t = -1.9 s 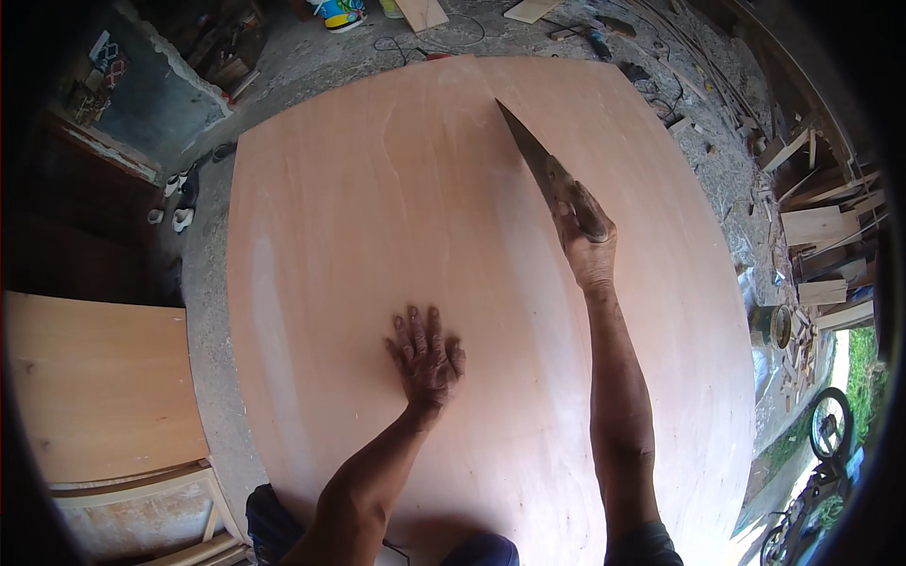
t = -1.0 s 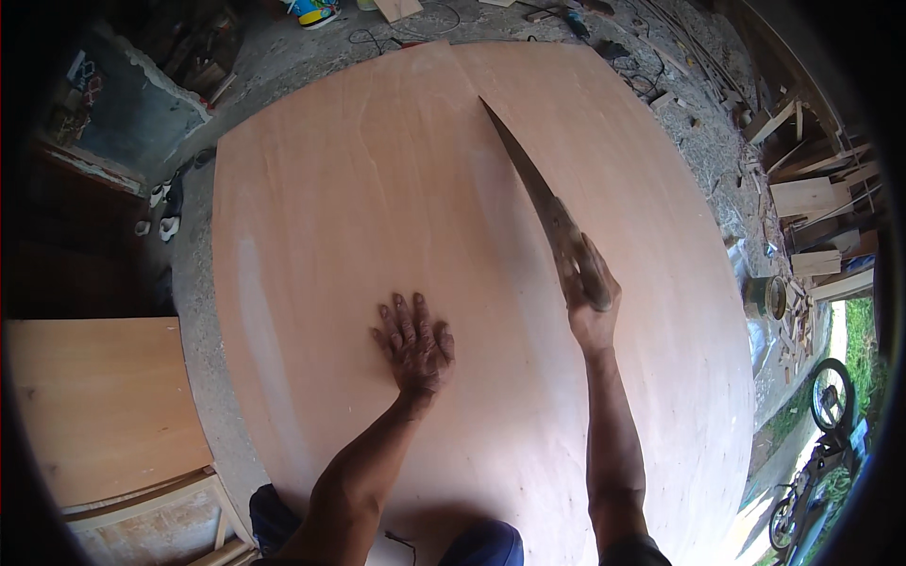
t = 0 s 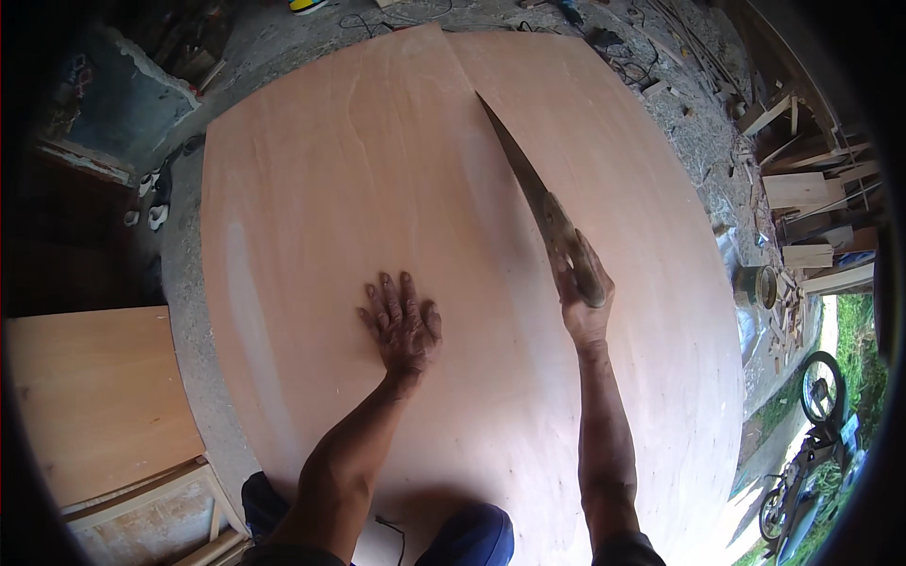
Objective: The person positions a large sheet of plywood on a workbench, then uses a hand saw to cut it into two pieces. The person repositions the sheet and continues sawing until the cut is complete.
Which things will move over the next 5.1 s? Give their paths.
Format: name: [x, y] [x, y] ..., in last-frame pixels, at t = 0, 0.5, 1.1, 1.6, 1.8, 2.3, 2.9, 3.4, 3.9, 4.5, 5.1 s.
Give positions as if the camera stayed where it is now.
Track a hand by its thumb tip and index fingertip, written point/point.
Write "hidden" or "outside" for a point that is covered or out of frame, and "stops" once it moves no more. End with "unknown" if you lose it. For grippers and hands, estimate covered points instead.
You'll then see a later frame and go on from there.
hand saw with wooden handle: [546, 209] [543, 216] [554, 259] [555, 279] [572, 337] [584, 371] [571, 330] [570, 338] [574, 346] [576, 354] [587, 419]
right hand: [563, 278]/[576, 251] [567, 289]/[578, 261] [573, 328]/[588, 299] [579, 352]/[593, 323] [593, 427]/[606, 399] [598, 444]/[615, 421] [588, 395]/[605, 368] [588, 408]/[608, 381] [585, 416]/[605, 389] [582, 425]/[602, 397] [598, 488]/[617, 468]

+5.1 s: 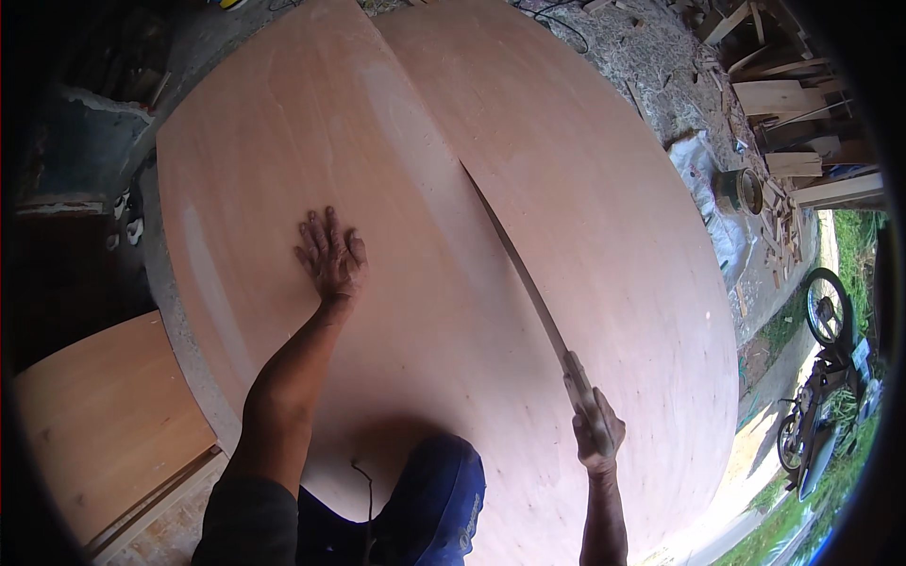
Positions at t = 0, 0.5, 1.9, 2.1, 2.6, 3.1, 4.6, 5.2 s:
hand saw with wooden handle: [552, 334] [530, 296] [582, 407] [580, 398] [551, 304] [546, 295] [558, 350] [582, 421]
left hand: [355, 234]/[328, 210] [359, 317]/[326, 276] [513, 377]/[463, 316] [513, 384]/[463, 318] unknown
right hand: [574, 414]/[593, 390] [538, 404]/[566, 370] [598, 486]/[620, 465] [598, 479]/[616, 453] [559, 382]/[581, 351] [559, 372]/[579, 341] [570, 413]/[590, 386] [598, 487]/[614, 469]

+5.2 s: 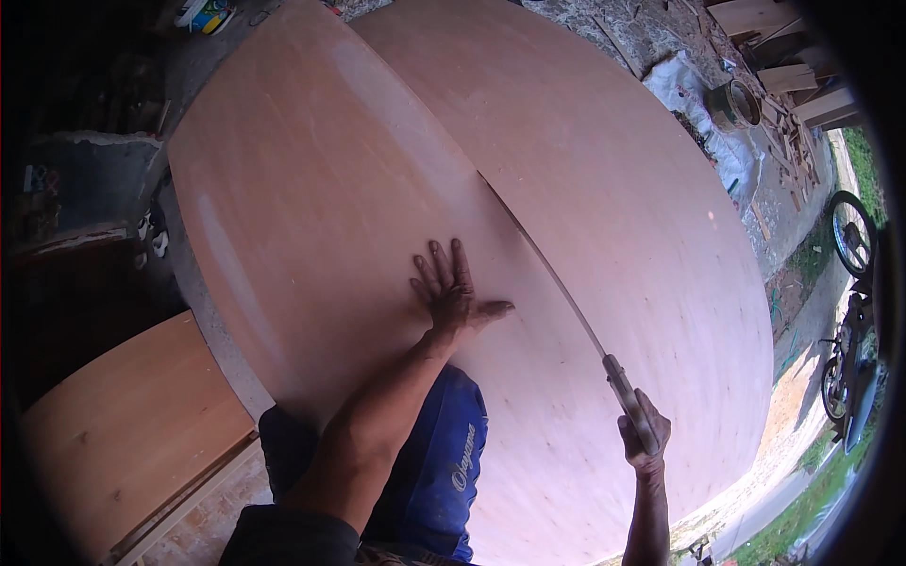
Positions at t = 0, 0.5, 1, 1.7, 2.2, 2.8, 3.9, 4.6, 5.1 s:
hand saw with wooden handle: [590, 337] [600, 365] [601, 364] [576, 304] [562, 384] [291, 498] outside outside outside
right hand: [618, 415]/[633, 390] [621, 442]/[638, 418] [623, 443]/[636, 417] [600, 375]/[617, 349] [585, 489]/[595, 466] outside outside outside outside

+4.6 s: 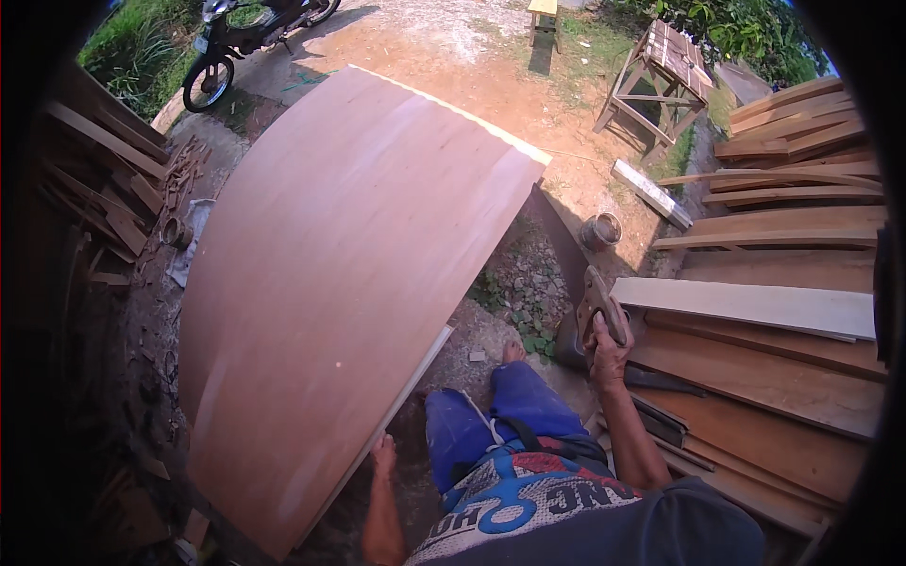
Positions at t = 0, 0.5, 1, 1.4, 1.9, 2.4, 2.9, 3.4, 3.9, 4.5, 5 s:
hand saw with wooden handle: [578, 272] [650, 256] [618, 142] [589, 97] [555, 50] [488, 44] [417, 19] [334, 51] [315, 104] [288, 153] [246, 222]
left hand: [389, 434]/[386, 429] [457, 368]/[452, 366] [479, 278]/[478, 284] [494, 171]/[487, 179] [549, 169]/[549, 174] [492, 133]/[491, 137] [474, 150]/[467, 140] [470, 152]/[464, 152] [449, 150]/[454, 141] [317, 262]/[318, 284] [296, 275]/[299, 296]
right hand: [598, 315]/[608, 298] [667, 298]/[673, 286] [648, 175]/[653, 168] [617, 105]/[615, 105] [572, 48]/[565, 46] [506, 33]/[497, 33] [430, 12]/[421, 11] [365, 29]/[354, 32] [344, 67]/[333, 72] [306, 107]/[299, 115] [260, 188]/[253, 194]

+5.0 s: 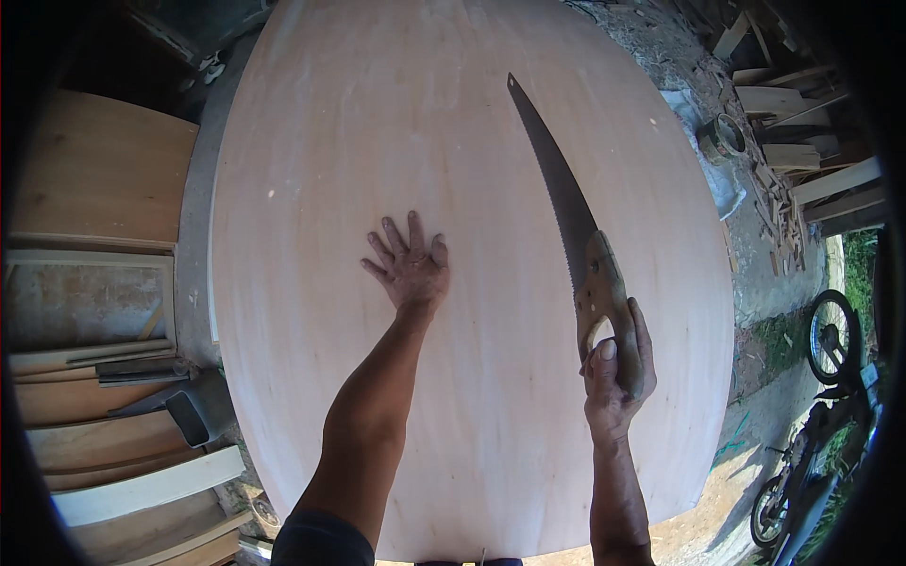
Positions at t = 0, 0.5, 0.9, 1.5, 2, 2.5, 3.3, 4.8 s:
hand saw with wooden handle: [580, 238] [512, 56] [502, 56] [499, 42] [500, 52] [501, 66] [498, 59] [502, 86]
right hand: [605, 343]/[626, 308] [520, 87]/[541, 75] [510, 87]/[528, 74] [502, 65]/[515, 52] [507, 72]/[518, 60] [506, 96]/[522, 79] [511, 91]/[526, 75] [507, 122]/[525, 104]

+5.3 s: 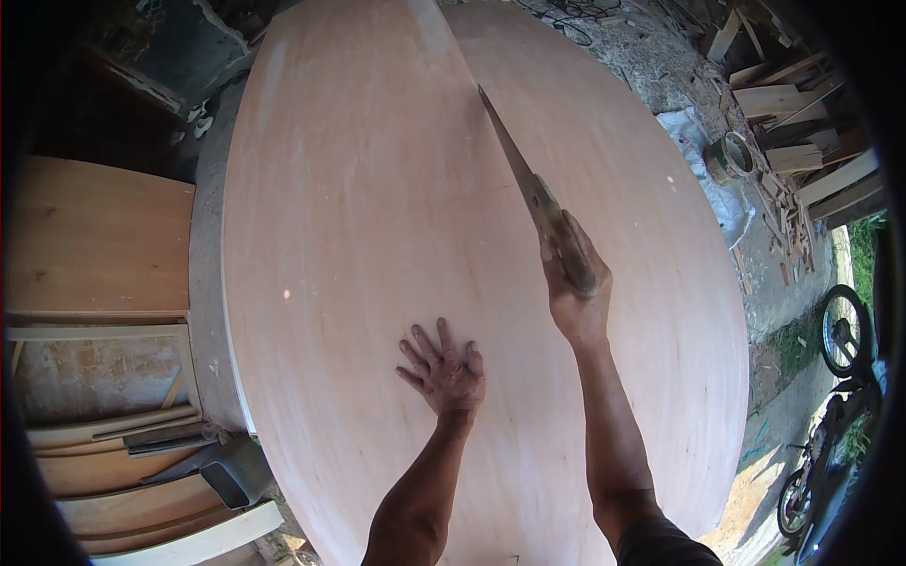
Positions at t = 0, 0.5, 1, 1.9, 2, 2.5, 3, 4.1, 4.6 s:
hand saw with wooden handle: [535, 191] [537, 199] [540, 188] [551, 237] [555, 163] [558, 175] [564, 193] [575, 314] [700, 500]
right hand: [547, 246]/[564, 216] [551, 253]/[568, 224] [554, 248]/[572, 218] [564, 310]/[582, 278] [560, 198]/[572, 176] [566, 227]/[582, 199] [575, 242]/[589, 217] [585, 385]/[610, 349] outside

